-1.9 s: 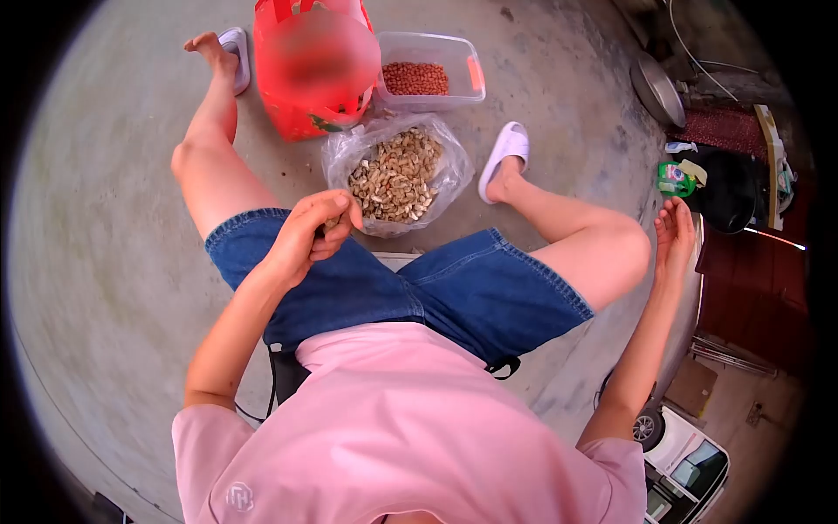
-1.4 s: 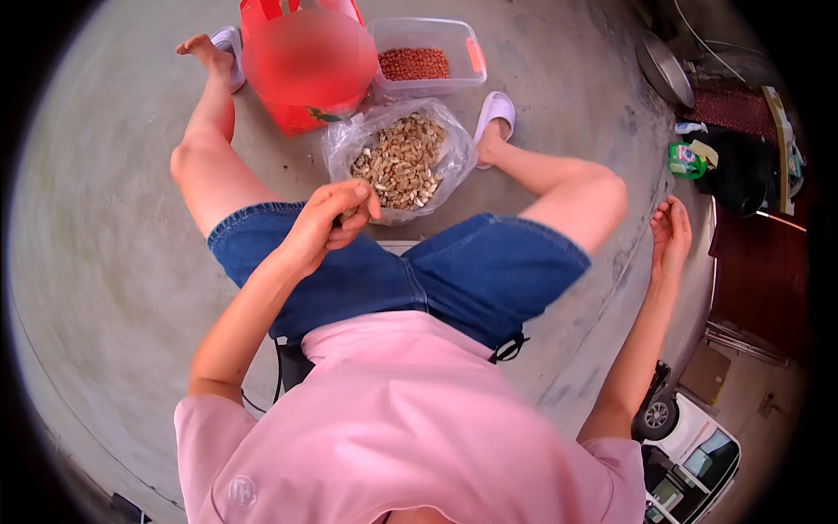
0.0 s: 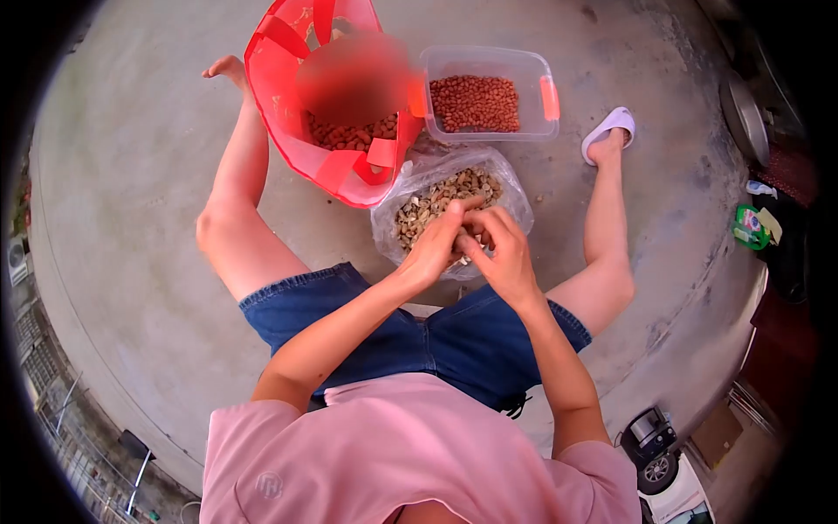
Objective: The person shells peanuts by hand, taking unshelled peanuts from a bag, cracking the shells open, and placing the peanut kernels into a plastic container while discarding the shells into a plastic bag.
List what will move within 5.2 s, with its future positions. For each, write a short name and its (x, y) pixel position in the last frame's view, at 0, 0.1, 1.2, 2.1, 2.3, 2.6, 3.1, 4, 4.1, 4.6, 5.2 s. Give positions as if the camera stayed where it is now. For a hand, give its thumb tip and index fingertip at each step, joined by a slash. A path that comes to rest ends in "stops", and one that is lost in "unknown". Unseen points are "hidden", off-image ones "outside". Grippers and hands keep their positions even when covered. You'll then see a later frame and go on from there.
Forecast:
small handful of unshelled peanuts: (467, 233) (469, 234) hidden hidden hidden hidden hidden hidden hidden (391, 271) (408, 302)
peanut pod: hidden hidden (476, 270) (458, 254) (466, 259) (469, 265) (474, 270) hidden hidden hidden hidden
left hand: (455, 199)/(483, 210) (460, 196)/(484, 201) (479, 285)/(489, 272) (460, 261)/(463, 257) (463, 265)/(470, 266) (456, 254)/(475, 255) (462, 267)/(482, 255) (436, 292)/(444, 271) (434, 284)/(438, 261) (394, 250)/(419, 245) (384, 252)/(448, 263)
right hand: (469, 237)/(470, 223) (467, 235)/(470, 219) (492, 266)/(475, 243) (462, 247)/(450, 235) (474, 249)/(456, 233) (492, 261)/(467, 231) (495, 282)/(478, 250) (485, 289)/(475, 271) (482, 281)/(475, 266) (465, 276)/(467, 263) (424, 303)/(416, 288)

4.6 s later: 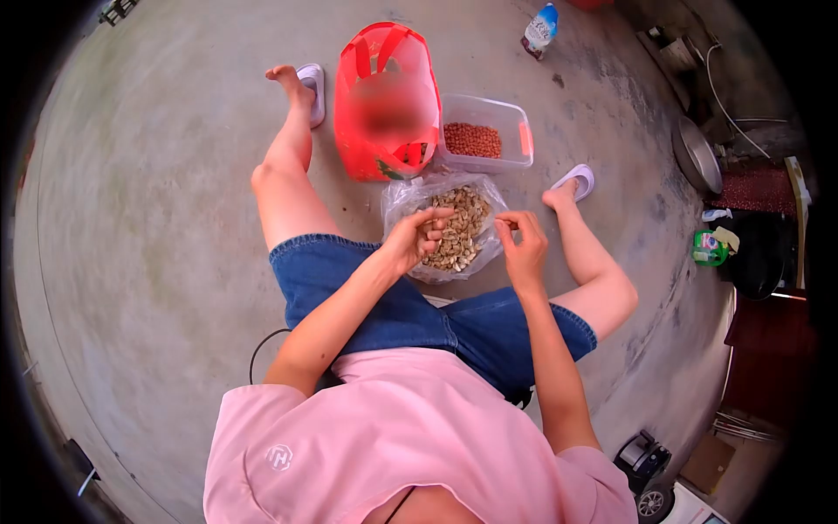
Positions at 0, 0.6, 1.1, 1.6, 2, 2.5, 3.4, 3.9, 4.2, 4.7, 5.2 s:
small handful of unshelled peanuts: (429, 233) (459, 235) hidden hidden hidden hidden hidden hidden hidden hidden hidden
peanut pod: hidden (464, 226) (511, 201) (517, 190) (508, 200) (507, 200) hidden hidden hidden hidden hidden
peanut pod: hidden hidden hidden hidden hidden hidden (494, 203) (509, 204) (508, 201) (502, 214) (474, 190)
left hand: (437, 210)/(454, 213) (449, 185)/(490, 205) (505, 207)/(510, 195) (514, 200)/(515, 189) (506, 204)/(505, 196) (503, 207)/(507, 192) (478, 164)/(501, 184) (506, 213)/(507, 202) (510, 213)/(513, 207) (501, 209)/(502, 210) (463, 179)/(486, 188)
right hand: (499, 223)/(501, 211) (476, 229)/(473, 213) (524, 200)/(516, 189) (528, 185)/(515, 174) (508, 198)/(499, 190) (519, 201)/(508, 187) (500, 211)/(505, 196) (518, 200)/(514, 190) (522, 201)/(507, 191) (510, 205)/(492, 200) (491, 213)/(501, 204)

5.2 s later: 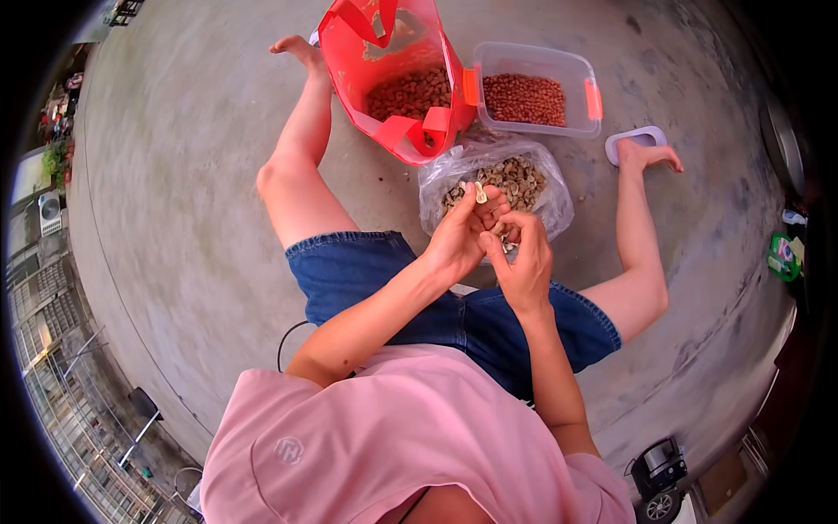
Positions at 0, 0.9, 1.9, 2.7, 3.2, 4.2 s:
handful of unshelled peanuts: hidden hidden hidden (415, 77) (451, 213) (465, 217)
peanut pod: hidden hidden hidden hidden (488, 208) (538, 229)
left hand: (467, 181)/(497, 191) (424, 32)/(414, 42) (369, 124)/(360, 121) (432, 67)/(426, 80) (462, 178)/(480, 199) (469, 184)/(487, 184)
right hand: (490, 232)/(506, 220) (566, 212)/(563, 206) (583, 199)/(575, 198) (576, 203)/(567, 201) (485, 209)/(490, 189) (546, 227)/(535, 220)

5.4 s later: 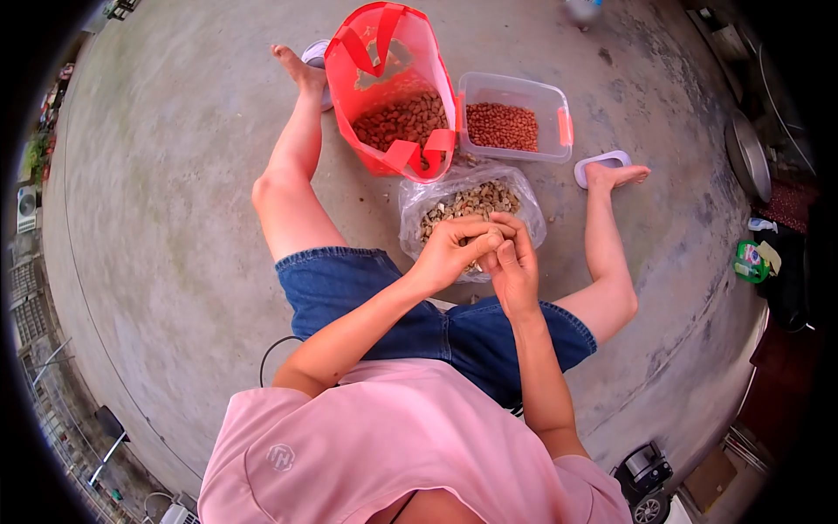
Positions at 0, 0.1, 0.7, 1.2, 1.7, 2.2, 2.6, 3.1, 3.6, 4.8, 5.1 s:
left hand: (498, 245)/(508, 241) (500, 248)/(509, 242) (508, 256)/(515, 253) (503, 240)/(503, 244) (488, 235)/(491, 230) (491, 237)/(501, 243) (490, 230)/(499, 252) (497, 249)/(496, 246) (501, 242)/(486, 271) (484, 259)/(491, 247) (480, 256)/(494, 233)
right hand: (509, 240)/(492, 216) (524, 237)/(493, 213) (518, 248)/(495, 217) (505, 232)/(486, 226) (501, 227)/(485, 213) (504, 234)/(495, 215) (506, 231)/(493, 218) (512, 240)/(510, 244) (500, 248)/(505, 258) (526, 226)/(499, 229) (513, 231)/(490, 227)

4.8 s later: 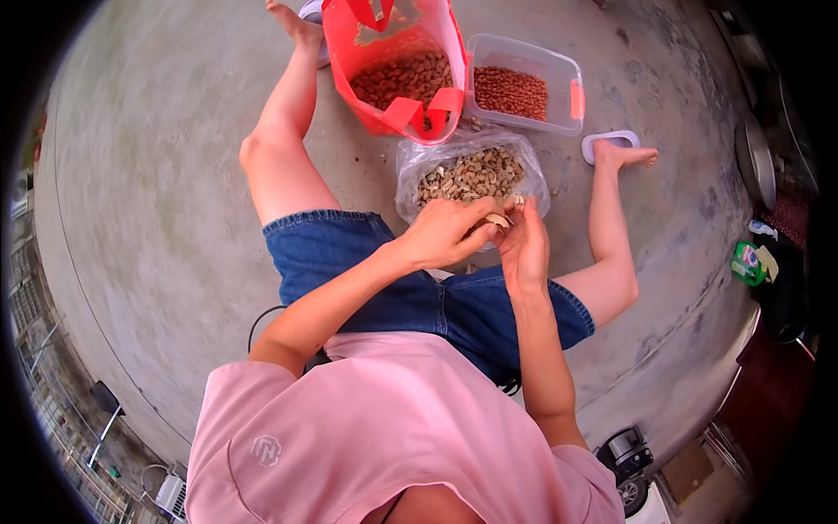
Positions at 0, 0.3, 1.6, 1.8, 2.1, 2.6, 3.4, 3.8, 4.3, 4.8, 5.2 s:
peanut pod: (500, 219) (508, 205) (535, 224) (528, 222) (519, 220) (501, 219) hidden hidden hidden hidden hidden
left hand: (490, 231)/(498, 220) (484, 228)/(501, 204) (512, 230)/(513, 206) (523, 228)/(511, 224) (513, 218)/(501, 234) (496, 227)/(499, 207) (478, 158)/(509, 172) (495, 179)/(495, 158) (510, 228)/(518, 205) (512, 223)/(514, 226) (495, 205)/(497, 228)
right hand: (537, 199)/(507, 200) (520, 203)/(495, 196) (558, 217)/(531, 227) (543, 216)/(514, 234) (526, 221)/(511, 233) (532, 219)/(507, 208) (482, 226)/(492, 201) (478, 233)/(486, 203) (531, 211)/(499, 209) (509, 216)/(502, 204) (506, 209)/(493, 194)

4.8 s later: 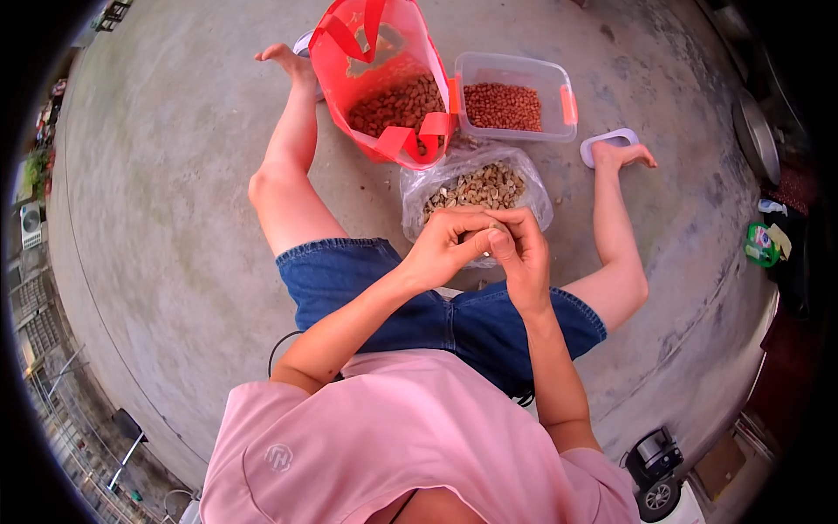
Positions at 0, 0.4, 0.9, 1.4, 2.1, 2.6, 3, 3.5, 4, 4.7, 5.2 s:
left hand: (501, 236)/(504, 239) (486, 220)/(492, 243) (487, 215)/(504, 233) (458, 190)/(489, 197) (491, 246)/(489, 238) (493, 237)/(499, 235) (488, 237)/(487, 229) (496, 233)/(483, 240) (499, 242)/(484, 250) (497, 229)/(485, 243) (489, 237)/(481, 238)
right hand: (495, 230)/(491, 219) (498, 224)/(485, 211) (498, 228)/(493, 207) (470, 250)/(475, 233) (494, 233)/(493, 214) (486, 237)/(483, 214) (498, 222)/(485, 205) (506, 219)/(498, 224) (506, 230)/(499, 251) (504, 227)/(493, 237) (505, 216)/(503, 243)

